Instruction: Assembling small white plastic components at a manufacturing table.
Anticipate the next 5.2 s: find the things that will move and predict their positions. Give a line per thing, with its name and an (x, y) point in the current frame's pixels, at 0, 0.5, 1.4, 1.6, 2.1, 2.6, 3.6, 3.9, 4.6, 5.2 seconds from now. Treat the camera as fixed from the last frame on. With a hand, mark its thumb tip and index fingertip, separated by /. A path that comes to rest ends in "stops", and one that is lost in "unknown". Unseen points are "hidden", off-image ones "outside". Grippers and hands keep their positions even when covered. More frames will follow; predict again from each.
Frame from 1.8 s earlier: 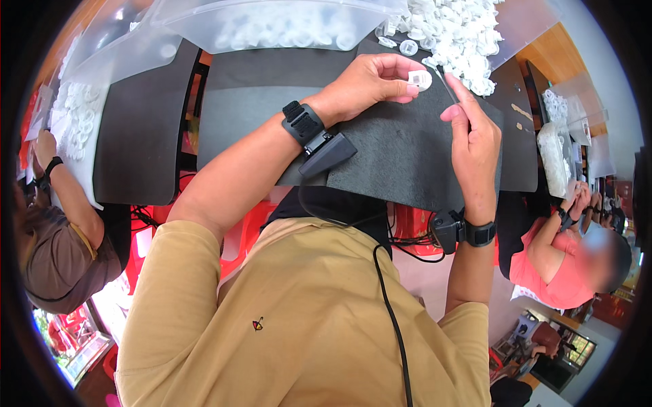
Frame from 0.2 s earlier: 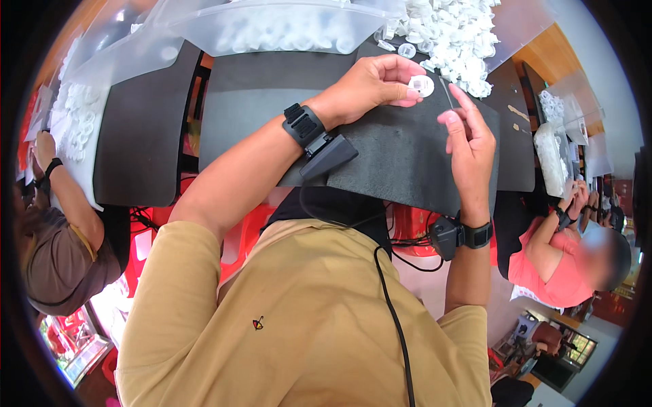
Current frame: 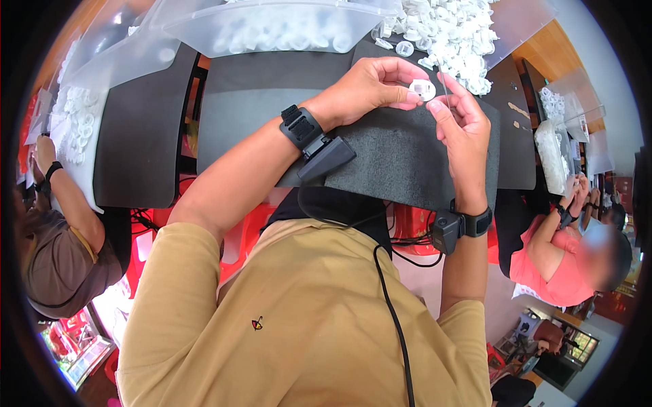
thin metal hand tool: (445, 90) (444, 82) (441, 70) (443, 83) (441, 85) (426, 102) (430, 102) (432, 103) (436, 99) (436, 99)
small round white plastic cap: (404, 48) (404, 48) (421, 75) (418, 79) (411, 75) (412, 75) (414, 77) stops
left hand: (416, 97)/(425, 78) (419, 113)/(427, 92) (416, 84)/(416, 58) (412, 82)/(418, 67) (409, 80)/(411, 64) (409, 83)/(410, 68) (411, 85)/(413, 70) (414, 90)/(417, 73) (414, 84)/(416, 70) (414, 84)/(416, 70)
right hand: (436, 101)/(438, 77) outside (426, 77)/(423, 73) (429, 86)/(425, 80) (437, 94)/(433, 77) (430, 117)/(427, 93) (432, 115)/(429, 90) (435, 112)/(432, 89) (442, 114)/(435, 91) (442, 113)/(436, 90)

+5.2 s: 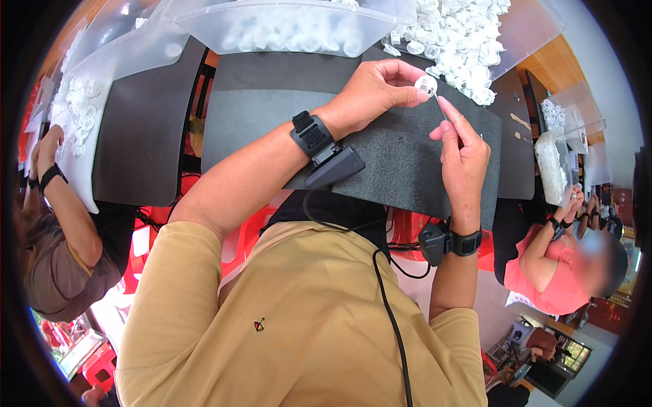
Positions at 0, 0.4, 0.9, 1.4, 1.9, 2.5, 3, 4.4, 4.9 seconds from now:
small round white plastic cap: (426, 85) (427, 86) (427, 86) (424, 100) (429, 100) (423, 89) stops
left hand: (422, 93)/(424, 79) (423, 93)/(425, 78) (425, 97)/(427, 80) (422, 110)/(424, 95) (425, 106)/(430, 92) (420, 97)/(425, 82) (422, 98)/(425, 82) (423, 100)/(426, 80) (420, 105)/(425, 85)
right hand: (448, 123)/(442, 100) (448, 123)/(442, 100) (454, 122)/(444, 98) (460, 127)/(441, 106) (439, 105)/(440, 88) (450, 129)/(443, 108) stops

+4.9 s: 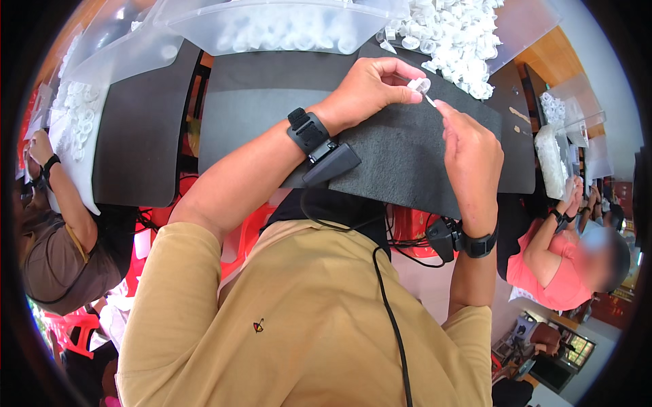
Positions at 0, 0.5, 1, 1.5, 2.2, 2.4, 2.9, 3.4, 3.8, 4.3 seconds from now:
thin metal hand tool: (431, 101) (429, 97) (434, 101) (433, 101) (430, 106) (445, 89) (441, 115) (425, 117) stops
small round white plastic cap: (419, 86) (420, 88) (420, 92) (419, 94) (417, 102) (418, 88) stops
left hand: (416, 99)/(421, 80) (419, 99)/(423, 80) (416, 100)/(421, 83) (416, 97)/(422, 83) (415, 110)/(421, 94) (414, 97)/(420, 82) (416, 97)/(422, 76) (415, 103)/(421, 82) stops
right hand: (452, 124)/(439, 105) (447, 121)/(437, 100) (452, 132)/(443, 107) (457, 128)/(446, 106) (453, 127)/(444, 109) (468, 121)/(456, 101) (442, 134)/(437, 117) (428, 132)/(425, 105) stops

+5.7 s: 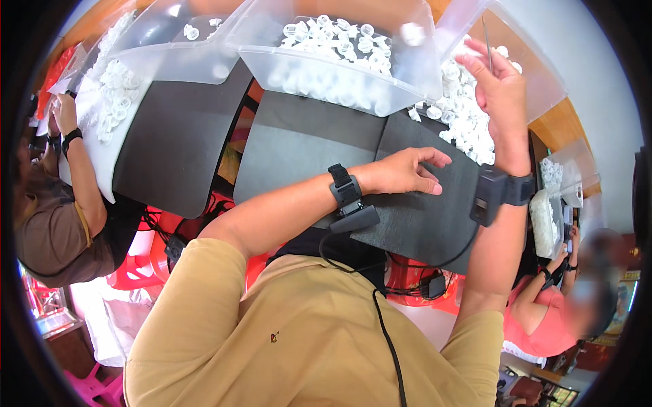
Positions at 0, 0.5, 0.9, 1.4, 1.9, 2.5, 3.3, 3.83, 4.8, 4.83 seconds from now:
thin metal hand tool: (489, 53) (433, 105) (476, 115) (468, 156) (464, 145) (439, 168) (446, 168) (447, 166) (451, 156) (452, 157)
small round white plastic cap: (415, 115) (416, 113) (426, 126) (441, 148) (437, 153) (432, 145) (437, 148) stops
left hand: (440, 191)/(449, 164) (431, 196)/(434, 193) (438, 156)/(441, 147) (436, 148)/(442, 138) (434, 156)/(437, 145) (428, 150)/(431, 138) (433, 154)/(437, 139) stops
right hand: (473, 61)/(470, 55) (416, 110)/(423, 109) (461, 118)/(462, 115) (452, 154)/(452, 143) (446, 151)/(443, 145) (440, 181)/(442, 157) (448, 181)/(449, 161) (451, 182)/(451, 160) (460, 181)/(457, 160) (461, 181)/(457, 160)

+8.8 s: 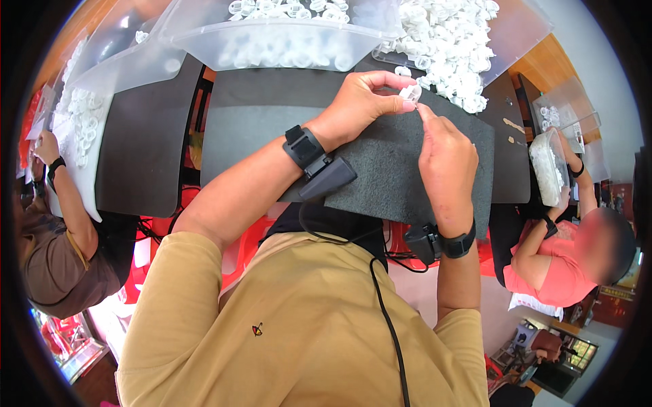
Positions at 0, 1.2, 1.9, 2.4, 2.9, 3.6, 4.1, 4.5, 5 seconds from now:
thin metal hand tool: (418, 106) (433, 108) (425, 111) (429, 107) (431, 107) (431, 110) (436, 101) (424, 82) (411, 65)
small round white plastic cap: (411, 95) (413, 98) (412, 105) (413, 100) (414, 101) (416, 107) (429, 112) hidden hidden
left hand: (407, 102)/(410, 83) (408, 105)/(415, 87) (408, 109)/(415, 94) (409, 101)/(415, 88) (409, 103)/(416, 89) (412, 111)/(418, 95) (421, 115)/(429, 98) (416, 126)/(422, 115) (414, 119)/(422, 108)
right hand: (434, 126)/(424, 108) (454, 130)/(442, 113) (448, 133)/(436, 115) (454, 130)/(441, 108) (456, 132)/(444, 110) (458, 130)/(444, 113) (431, 122)/(427, 110) outside (413, 76)/(416, 70)

